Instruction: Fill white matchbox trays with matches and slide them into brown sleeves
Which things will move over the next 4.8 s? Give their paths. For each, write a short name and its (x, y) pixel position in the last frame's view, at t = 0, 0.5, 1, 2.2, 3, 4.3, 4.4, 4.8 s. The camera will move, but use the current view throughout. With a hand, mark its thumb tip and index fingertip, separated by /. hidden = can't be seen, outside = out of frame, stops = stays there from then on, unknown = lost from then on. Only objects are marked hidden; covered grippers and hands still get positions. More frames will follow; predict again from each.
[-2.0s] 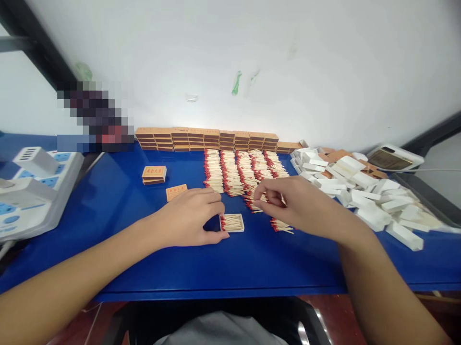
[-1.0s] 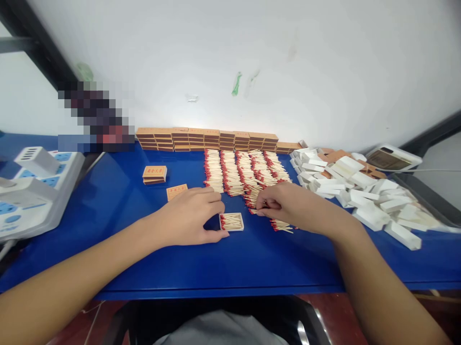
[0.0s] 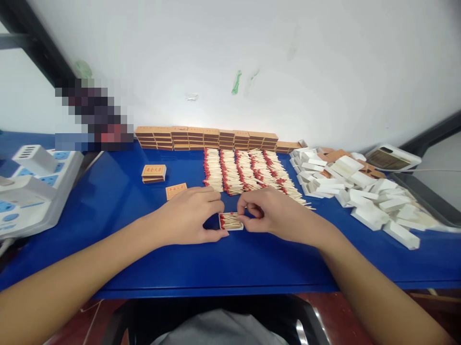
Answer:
red-tipped match: hidden hidden (249, 208) (232, 220) hidden hidden hidden hidden
right hand: (243, 219)/(246, 222) (239, 222)/(238, 226) (255, 211)/(262, 215) (241, 220)/(240, 225) (266, 210)/(267, 214) (245, 221)/(241, 225) stops

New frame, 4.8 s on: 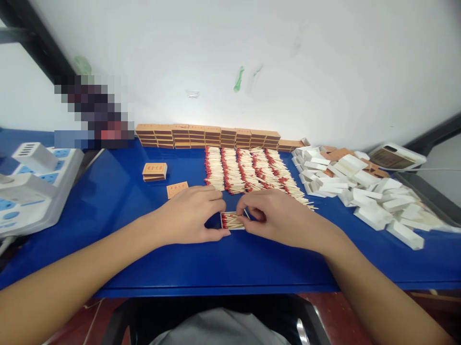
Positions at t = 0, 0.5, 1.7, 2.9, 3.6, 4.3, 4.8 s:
right hand: (247, 218)/(244, 222) (253, 206)/(246, 210) (245, 220)/(244, 226) (238, 218)/(239, 223) (237, 213)/(236, 220) (236, 216)/(233, 223) (271, 207)/(267, 213)

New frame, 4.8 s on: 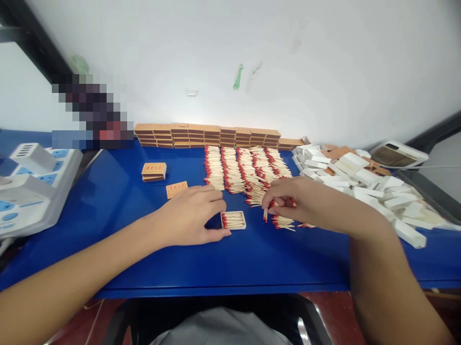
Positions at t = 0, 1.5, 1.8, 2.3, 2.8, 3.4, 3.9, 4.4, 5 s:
red-tipped match: (265, 215) (254, 212) (252, 214) (248, 213) (236, 212) hidden hidden hidden hidden
red-tipped match: hidden hidden hidden hidden hidden hidden hidden (254, 207) (233, 214)
right hand: (272, 207)/(268, 212) (260, 212)/(263, 215) (257, 215)/(262, 214) (256, 214)/(263, 219) (244, 210)/(248, 214) (254, 212)/(260, 217) (258, 202)/(259, 207) (260, 208)/(265, 214) (247, 211)/(246, 216)

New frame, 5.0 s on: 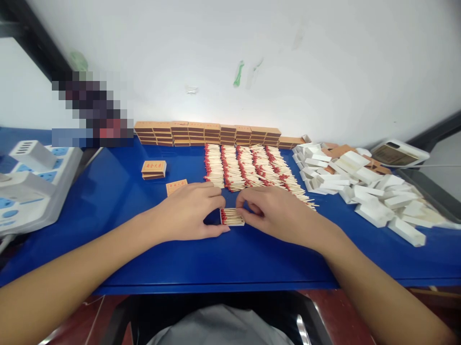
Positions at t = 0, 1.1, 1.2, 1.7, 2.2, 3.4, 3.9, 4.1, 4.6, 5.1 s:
right hand: (246, 209)/(245, 214) (245, 215)/(245, 220) (246, 214)/(245, 220) (236, 215)/(237, 219) (234, 217)/(239, 222) (234, 216)/(237, 219) (238, 215)/(241, 219) (232, 216)/(236, 220) (253, 186)/(257, 191) (335, 151)/(336, 155)

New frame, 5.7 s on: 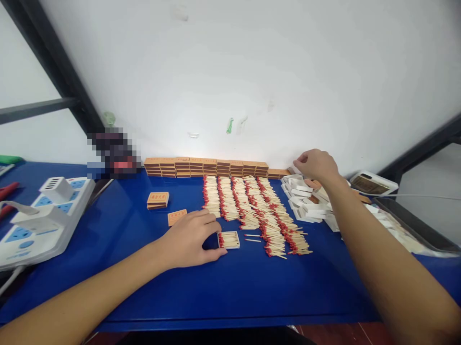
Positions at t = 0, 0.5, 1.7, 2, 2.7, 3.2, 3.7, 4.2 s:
white matchbox tray: (229, 241) (229, 241) (229, 241) (229, 241) (235, 233) (242, 216) (242, 212) (243, 210)
brown matchbox sleeve: (296, 166) (301, 165) (230, 212) (220, 219) (216, 212) (217, 211) (219, 211) (224, 211)
left hand: (226, 249)/(219, 238) (229, 255)/(222, 232) (227, 228)/(230, 203) (227, 230)/(232, 211) (226, 224)/(224, 206) (225, 221)/(223, 206) (228, 227)/(225, 206) (226, 226)/(224, 205)
right hand: (294, 166)/(296, 167) (303, 162)/(307, 165) (244, 218)/(240, 220) (228, 237)/(224, 230) (241, 241)/(237, 228) (249, 225)/(242, 211) (249, 220)/(244, 204) (248, 217)/(246, 203)

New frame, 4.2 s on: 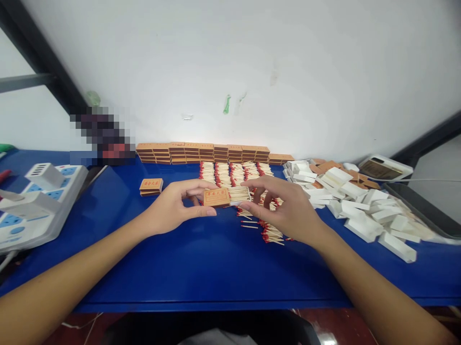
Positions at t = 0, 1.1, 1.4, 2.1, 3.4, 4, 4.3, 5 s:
white matchbox tray: (238, 196) (217, 192) (178, 191) (177, 196) (172, 184) (171, 184) (170, 183) (157, 177)
brown matchbox sleeve: (217, 196) (215, 192) (177, 190) (175, 195) (171, 183) (170, 183) (169, 182) (155, 176)
closed brown matchbox: (168, 204) (168, 204) (168, 204) (176, 202) (173, 191) (172, 191) (171, 190) (158, 184)
stack of two brown matchboxes: (151, 187) (151, 187) (151, 187) hidden (156, 184) (154, 184) (153, 184) (141, 179)
left hand: (218, 212)/(218, 191) (219, 207)/(213, 184) (180, 194)/(174, 184) (181, 206)/(183, 196) (171, 194)/(172, 180) (168, 194)/(169, 182) (167, 193)/(169, 177) (158, 187)/(157, 168)
right hand: (242, 202)/(241, 188) (221, 228)/(226, 176) (233, 213)/(222, 187) (235, 216)/(221, 213) (234, 218)/(222, 216) (239, 209)/(227, 209) (249, 197)/(241, 197) (308, 170)/(310, 175)

